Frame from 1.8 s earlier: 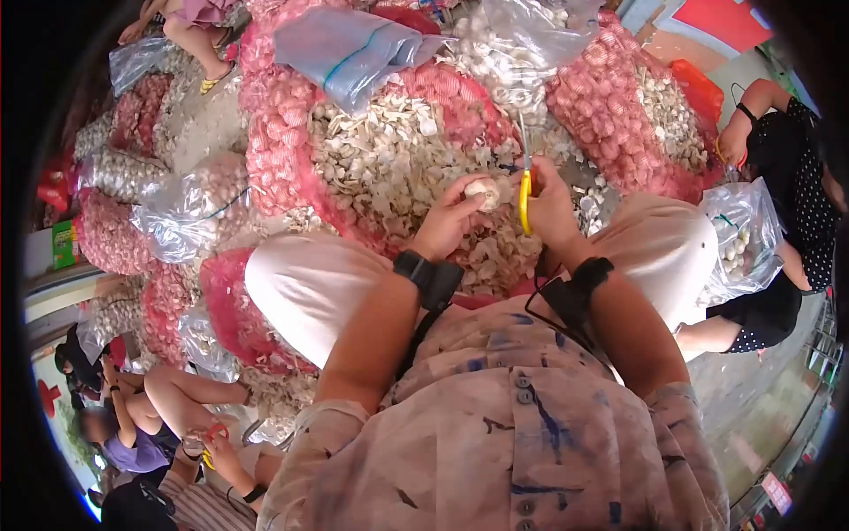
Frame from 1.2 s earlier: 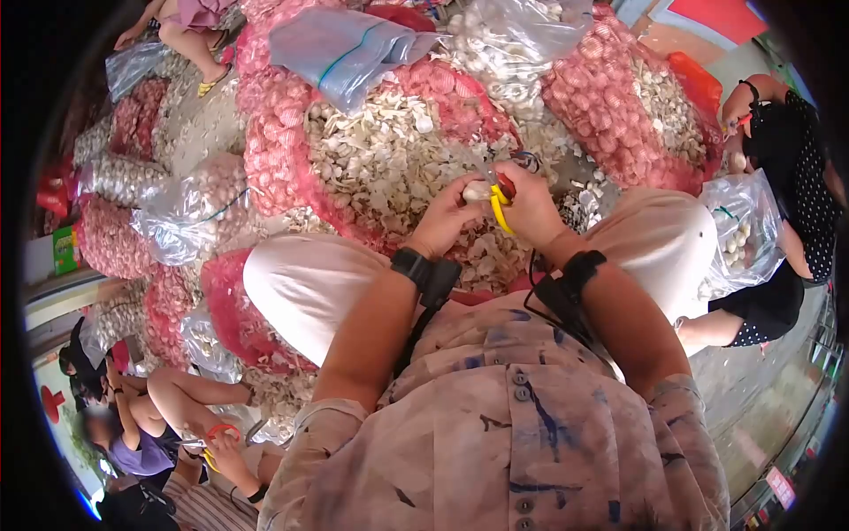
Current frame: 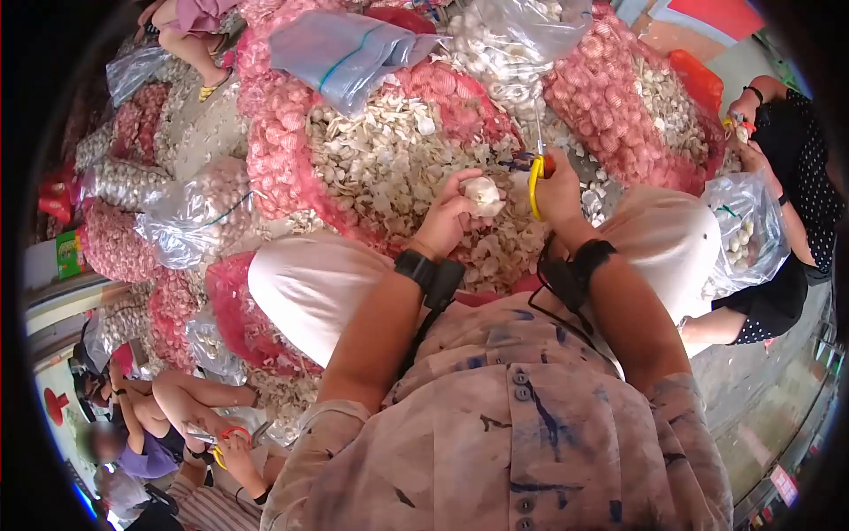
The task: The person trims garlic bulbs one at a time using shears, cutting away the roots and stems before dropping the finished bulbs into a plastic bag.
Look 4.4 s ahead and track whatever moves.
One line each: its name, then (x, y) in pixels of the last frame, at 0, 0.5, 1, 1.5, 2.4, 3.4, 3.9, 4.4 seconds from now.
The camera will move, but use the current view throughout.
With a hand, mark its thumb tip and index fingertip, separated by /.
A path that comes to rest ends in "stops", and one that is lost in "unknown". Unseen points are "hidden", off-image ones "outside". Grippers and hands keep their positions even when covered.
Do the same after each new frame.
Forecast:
yellow and red handled shears: (539, 162) (509, 178) (486, 198) (496, 195) (539, 162) (503, 181) (511, 177) (506, 165)
white garlic bulb: (482, 196) (475, 193) (476, 204) (478, 194) (481, 196) (480, 190) (465, 179) (479, 177)
left hand: (476, 202)/(485, 172) (484, 203)/(475, 175) (492, 216)/(491, 190) (482, 200)/(485, 180) (478, 203)/(484, 181) (481, 193)/(480, 181) (448, 173)/(464, 169) (466, 177)/(476, 163)
right hand: (521, 172)/(538, 159) (496, 186)/(501, 167) (489, 201)/(486, 182) (491, 201)/(491, 177) (528, 169)/(538, 153) (497, 190)/(501, 167) (503, 184)/(509, 168) (478, 191)/(500, 162)

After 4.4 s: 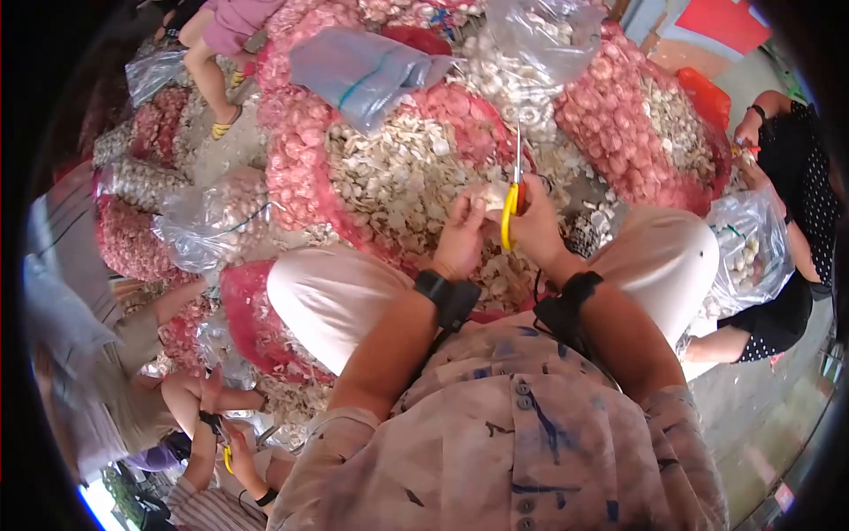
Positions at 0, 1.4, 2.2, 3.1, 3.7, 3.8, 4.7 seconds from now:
yellow and red handled shears: (515, 189) (536, 139) (541, 136) (535, 149) (515, 168) (515, 171) (512, 176)
white garlic bulb: (490, 199) (503, 159) (500, 150) (467, 142) (465, 128) stops
left hand: (477, 199)/(487, 185) (509, 174)/(511, 150) (506, 163)/(503, 130) (455, 129)/(469, 123) (466, 137)/(473, 109) (469, 139)/(481, 114) (479, 144)/(461, 108)
right hand: (488, 213)/(510, 186) (515, 142)/(528, 128) (514, 143)/(528, 123) (524, 166)/(531, 135) (511, 183)/(518, 148) (512, 188)/(516, 155) (512, 188)/(516, 158)

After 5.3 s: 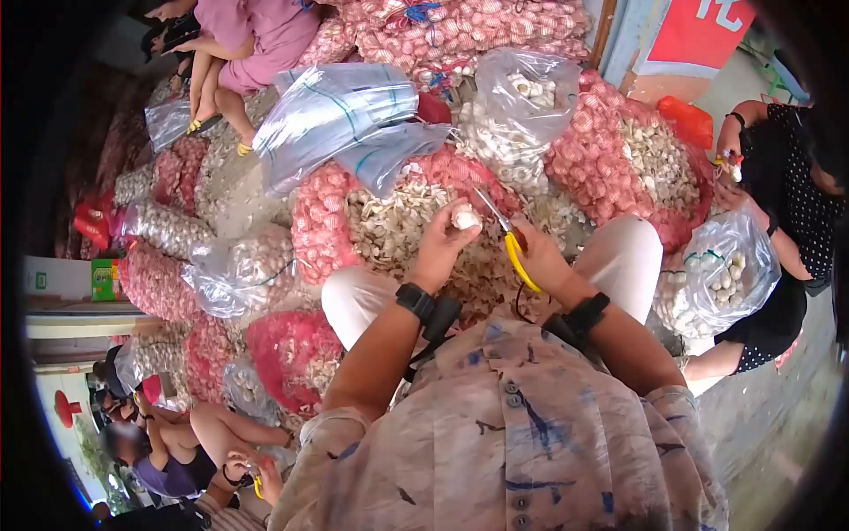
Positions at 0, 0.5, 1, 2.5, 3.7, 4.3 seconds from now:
yellow and red handled shears: (509, 235) (511, 225) (529, 213) (524, 217) (513, 220) (532, 215)
white garlic bulb: (466, 218) (490, 239) stops
left hand: (477, 228)/(467, 204) (501, 257)/(496, 218) (492, 244)/(494, 217) (497, 245)/(495, 217) (494, 247)/(485, 222) (490, 243)/(490, 223)
right hand: (508, 242)/(511, 228) (497, 238)/(508, 216) (508, 229)/(517, 211) (506, 233)/(513, 213) (499, 239)/(508, 215) (512, 231)/(519, 214)

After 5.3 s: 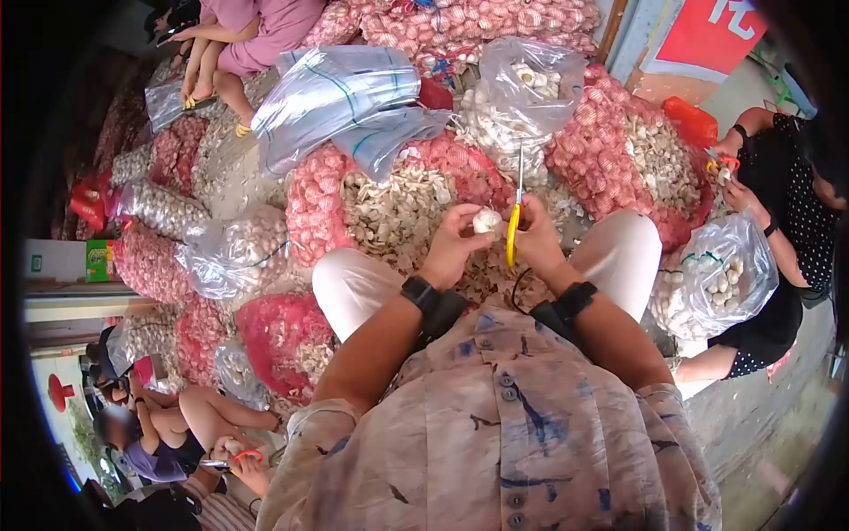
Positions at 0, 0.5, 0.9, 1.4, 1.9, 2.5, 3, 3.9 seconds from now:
yellow and red handled shears: (516, 208) (511, 213) (520, 211) (511, 216) (525, 207) (520, 209) (497, 231) (513, 218)
white garlic bulb: (487, 222) (489, 228) (492, 231) (486, 228) (485, 227) (486, 228) (481, 243) (468, 219)
left hand: (490, 235)/(484, 209) (495, 244)/(490, 211) (495, 247)/(494, 215) (491, 240)/(490, 212) (481, 234)/(485, 209) (487, 233)/(483, 215) (481, 233)/(488, 227) (451, 213)/(478, 207)
right hand: (498, 225)/(508, 205) (501, 234)/(508, 208) (507, 229)/(511, 210) (501, 228)/(509, 209) (507, 223)/(515, 208) (500, 227)/(508, 204) (489, 241)/(489, 223) (504, 232)/(510, 216)

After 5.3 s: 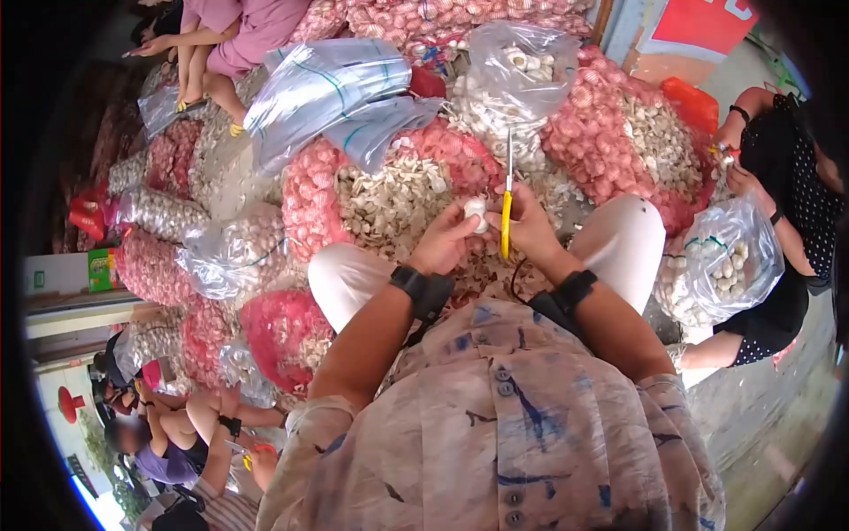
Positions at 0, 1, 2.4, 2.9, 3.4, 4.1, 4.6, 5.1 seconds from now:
yellow and red handled shears: (508, 194) (507, 197) (511, 199) (506, 201) (510, 199) (496, 216) stops
white garlic bulb: (475, 214) (478, 217) (481, 219) (479, 224) (489, 227) (461, 209) (453, 199) (452, 195)
left hand: (476, 217)/(482, 203) (491, 231)/(482, 208) (493, 233)/(493, 209) (488, 237)/(482, 207) (496, 241)/(496, 218) (458, 211)/(474, 195) (454, 203)/(459, 192) (441, 197)/(450, 188)
right hand: (488, 216)/(495, 193) (488, 218)/(496, 195) (493, 221)/(500, 202) (489, 219)/(497, 202) (492, 218)/(501, 199) (488, 233)/(489, 207) stops

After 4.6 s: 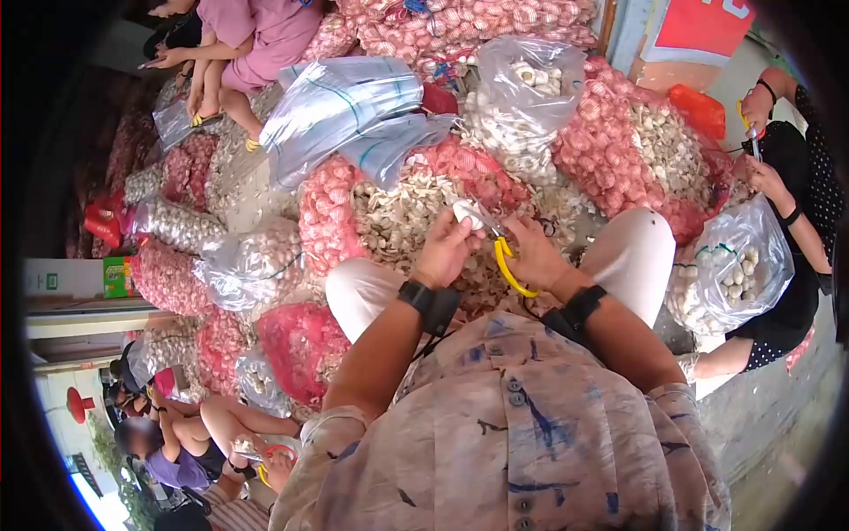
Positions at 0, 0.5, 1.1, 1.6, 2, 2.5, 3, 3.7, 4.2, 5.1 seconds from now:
left hand: (467, 220)/(472, 208) (455, 213)/(464, 205) (449, 211)/(469, 212) (431, 203)/(457, 197) (440, 203)/(453, 193) (449, 208)/(458, 198) (432, 201)/(457, 205) (435, 198)/(461, 197) (429, 201)/(456, 199) (439, 205)/(463, 210)

